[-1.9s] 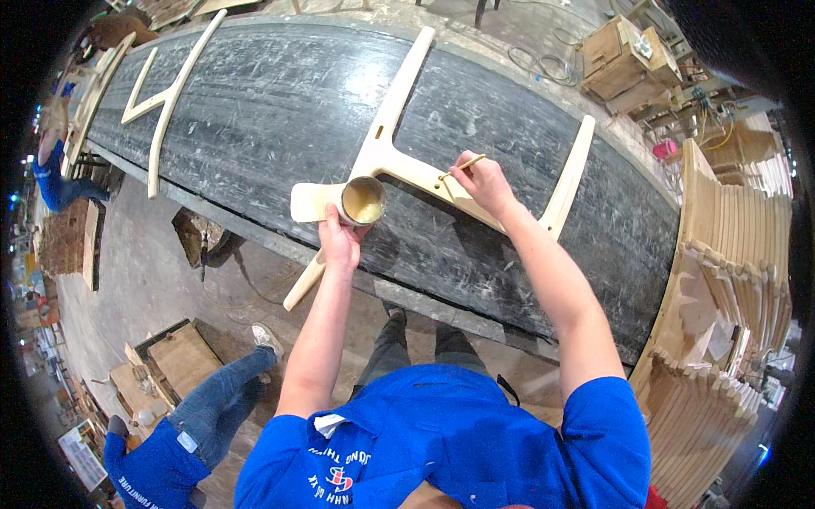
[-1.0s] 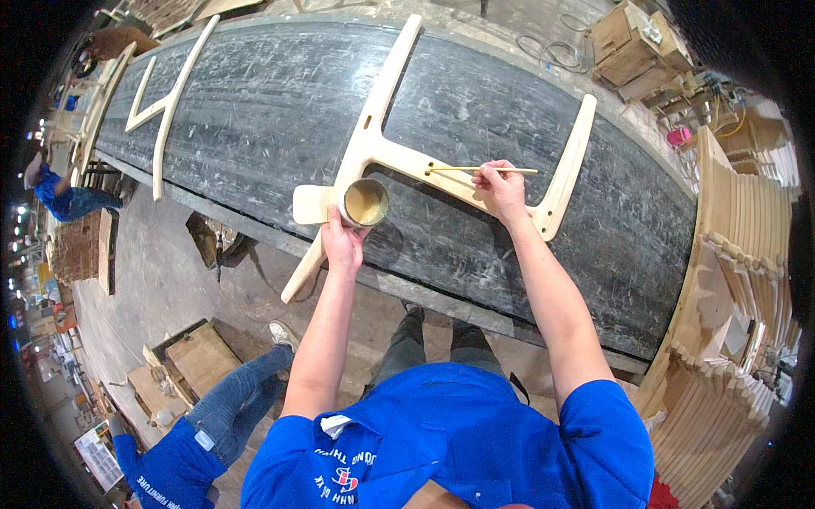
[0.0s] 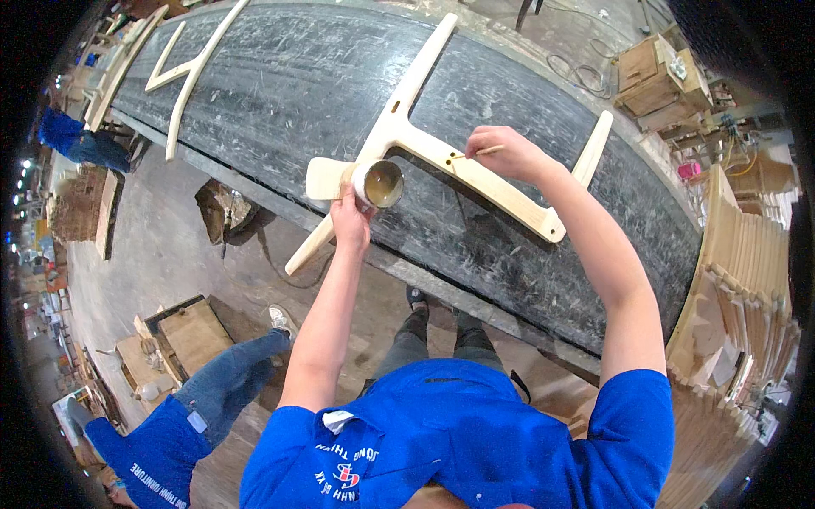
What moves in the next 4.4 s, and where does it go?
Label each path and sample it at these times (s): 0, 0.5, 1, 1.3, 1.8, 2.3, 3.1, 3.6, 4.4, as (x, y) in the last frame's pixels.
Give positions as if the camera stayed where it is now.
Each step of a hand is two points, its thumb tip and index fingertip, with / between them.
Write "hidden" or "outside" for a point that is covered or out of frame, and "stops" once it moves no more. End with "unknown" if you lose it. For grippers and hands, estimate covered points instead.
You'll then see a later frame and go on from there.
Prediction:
glue cup with wooden paddle handle: (373, 183) (451, 148) (532, 176) (546, 199) (497, 213) (467, 233) (473, 242) (470, 242) (595, 244)
thin wooden glue stick: (479, 153) (553, 198) (606, 223) (601, 235) (607, 235) (586, 229) (588, 221) (666, 233) hidden
left hand: (348, 181)/(356, 175) (410, 140)/(416, 121) (500, 158)/(508, 144) (521, 183)/(530, 179) (471, 208)/(484, 204) (441, 232)/(453, 223) (449, 241)/(458, 232) (452, 239)/(460, 229) (590, 241)/(593, 231)
right hand: (480, 156)/(474, 157) (547, 192)/(537, 192) (623, 226)/(616, 226) (614, 234)/(610, 239) (606, 230)/(605, 235) (581, 227)/(585, 230) (588, 223)/(584, 223) (662, 237)/(660, 233) unknown

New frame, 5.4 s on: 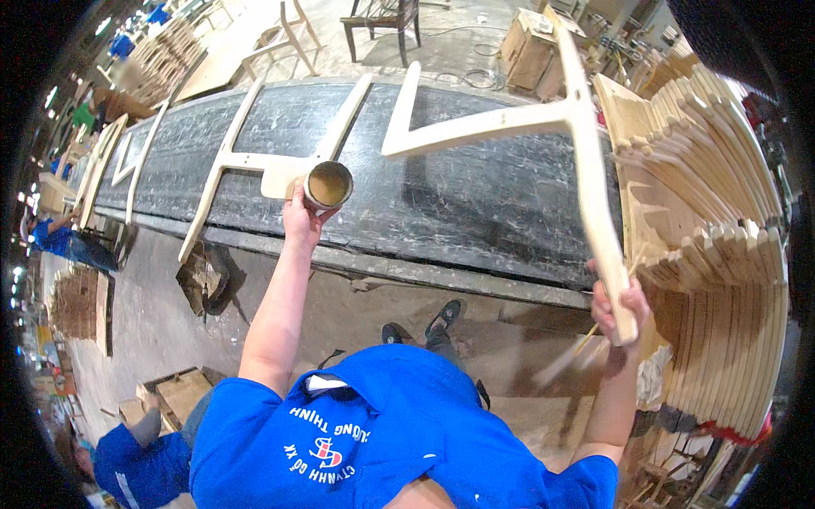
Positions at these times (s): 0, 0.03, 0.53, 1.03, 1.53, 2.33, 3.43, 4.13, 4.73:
glue cup with wooden paddle handle: (323, 186) (322, 188) (382, 147) (402, 152) (394, 153) (413, 168) (365, 221) (362, 230) (383, 204)
thin wooden glue stick: (579, 346) (592, 326) (623, 230) (476, 152) (454, 149) (461, 149) (436, 162) (434, 147) (457, 139)
pale wooden chair side frame: (490, 125) (478, 135) (490, 192) stops
left hand: (300, 183)/(313, 176) (300, 184)/(313, 177) (353, 140)/(360, 137) (372, 145)/(378, 142) (365, 149)/(372, 146) (389, 165)/(398, 164) (343, 225)/(348, 219) (340, 234)/(346, 228) (363, 204)/(372, 203)
right hand: (628, 293)/(595, 264) (621, 297)/(591, 270) (621, 219)/(615, 223) (476, 147)/(470, 149) (468, 144)/(464, 147) (470, 141)/(472, 146) (430, 161)/(439, 162) (428, 149)/(436, 149) (456, 143)/(453, 142)

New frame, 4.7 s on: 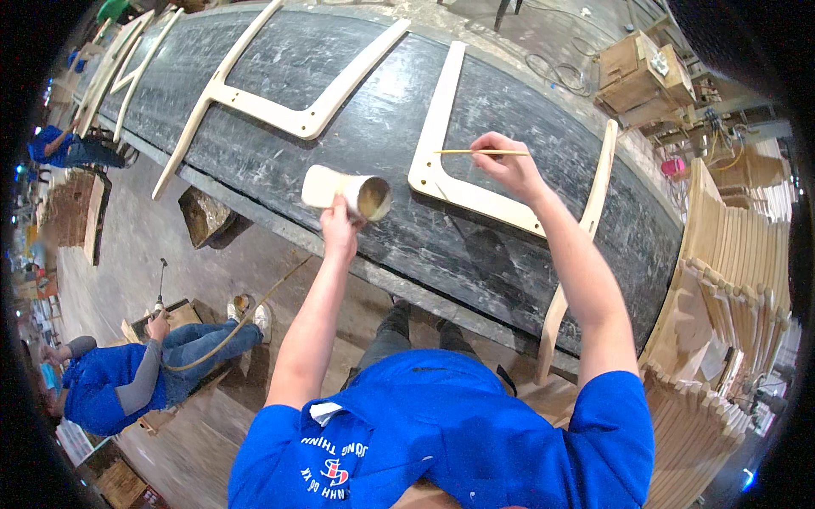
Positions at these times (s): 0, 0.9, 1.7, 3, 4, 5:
glue cup with wooden paddle handle: (363, 197) (533, 208) (505, 219) (455, 234) (463, 248) (639, 251)
thin wooden glue stick: (481, 151) (602, 244) (601, 230) (576, 223) (561, 215) (671, 290)
left hand: (338, 192)/(350, 191) (513, 192)/(519, 188) (485, 210)/(490, 205) (431, 232)/(440, 224) (442, 245)/(446, 237) (629, 259)/(628, 236)
right hand: (477, 156)/(475, 152) (609, 245)/(606, 242) (605, 225)/(602, 228) (572, 219)/(575, 226) (558, 217)/(561, 215) (671, 290)/(667, 284)

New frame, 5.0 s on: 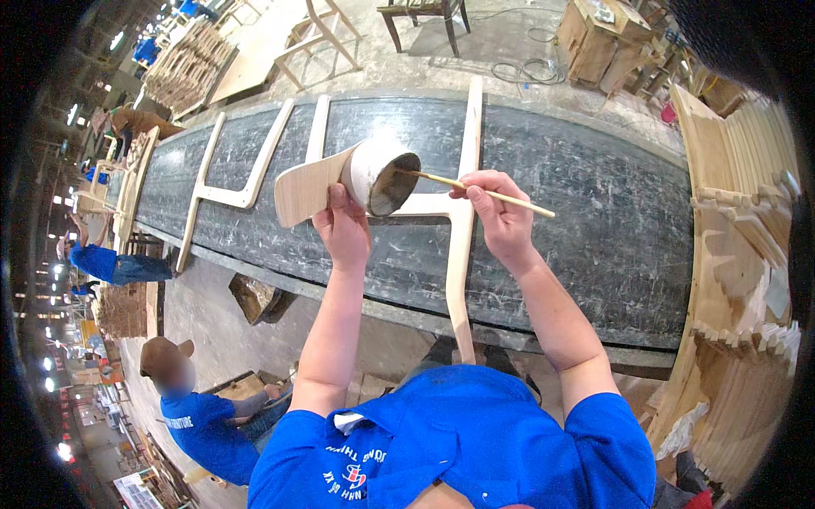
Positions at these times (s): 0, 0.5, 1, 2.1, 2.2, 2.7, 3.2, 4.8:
glue cup with wooden paddle handle: (376, 176) (411, 186) (434, 189) (417, 235) (417, 236) (420, 241) (420, 248) (599, 321)
thin wooden glue stick: (478, 191) (484, 190) (483, 192) (475, 177) (474, 173) (477, 168) (485, 177) hidden
left hand: (333, 190)/(334, 172) (372, 188)/(380, 175) (403, 189)/(413, 183) (392, 238)/(400, 229) (391, 240)/(399, 233) (396, 244)/(405, 237) (398, 249)/(408, 241) (580, 329)/(591, 311)
right hand: (473, 191)/(464, 187) (500, 187)/(494, 187) (499, 182)/(497, 194) (468, 175)/(477, 175) (467, 175)/(477, 176) (468, 170)/(477, 173) (494, 178)/(488, 178) unknown

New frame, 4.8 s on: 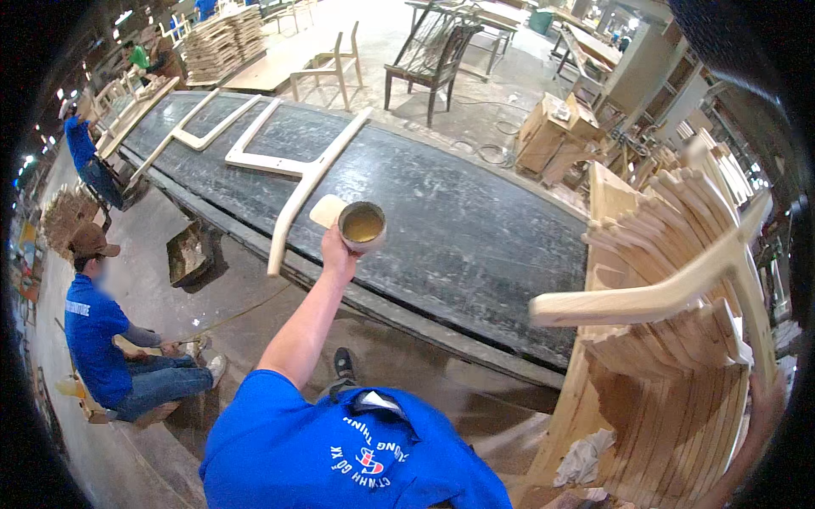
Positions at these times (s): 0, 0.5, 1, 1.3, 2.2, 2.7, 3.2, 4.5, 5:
glue cup with wooden paddle handle: (359, 225) (255, 224) (329, 209) (373, 182) (371, 160) (376, 183) (388, 199) (348, 230) (370, 210)
thin wooden glue stick: hidden hidden (468, 208) (445, 185) (412, 179) (416, 192) (431, 178) (404, 189) (420, 182)
pale wooden chair side frame: hidden (494, 210) (453, 249) stops
left hand: (335, 217)/(351, 211) (233, 223)/(242, 217) (306, 198)/(315, 199) (353, 169)/(359, 172) (347, 153)/(352, 156) (354, 178)/(362, 181) (369, 197)/(375, 200) (329, 229)/(335, 229) (353, 205)/(359, 210)

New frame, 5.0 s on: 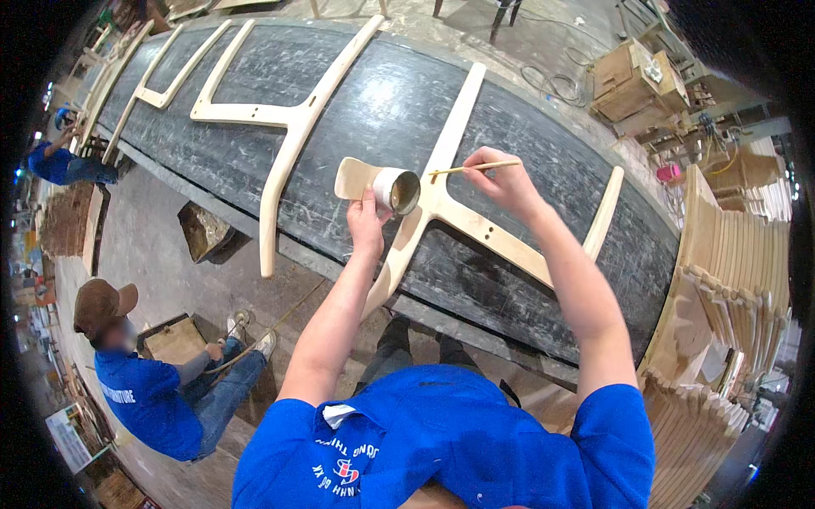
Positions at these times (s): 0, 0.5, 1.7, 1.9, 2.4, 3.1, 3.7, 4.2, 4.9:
glue cup with wooden paddle handle: (392, 190) (446, 186) (486, 205) (481, 202) (495, 216) (490, 212) (457, 221) (431, 251) (434, 260)
thin wooden glue stick: (475, 167) (534, 223) (551, 247) (547, 240) (541, 237) (535, 232) (558, 228) (536, 226) (521, 225)
left hand: (366, 185)/(376, 187) (407, 184)/(410, 170) (450, 208)/(452, 189) (445, 203)/(450, 188) (467, 211)/(477, 207) (461, 210)/(472, 204) (429, 224)/(441, 221) (404, 257)/(412, 249) (408, 269)/(415, 261)
right hand: (468, 171)/(469, 168) (526, 219)/(521, 218) (559, 245)/(552, 244) (562, 241)/(556, 242) (559, 233)/(551, 243) (549, 229)/(545, 236) (561, 222)/(559, 228) (530, 222)/(535, 229) (515, 224)/(524, 226)

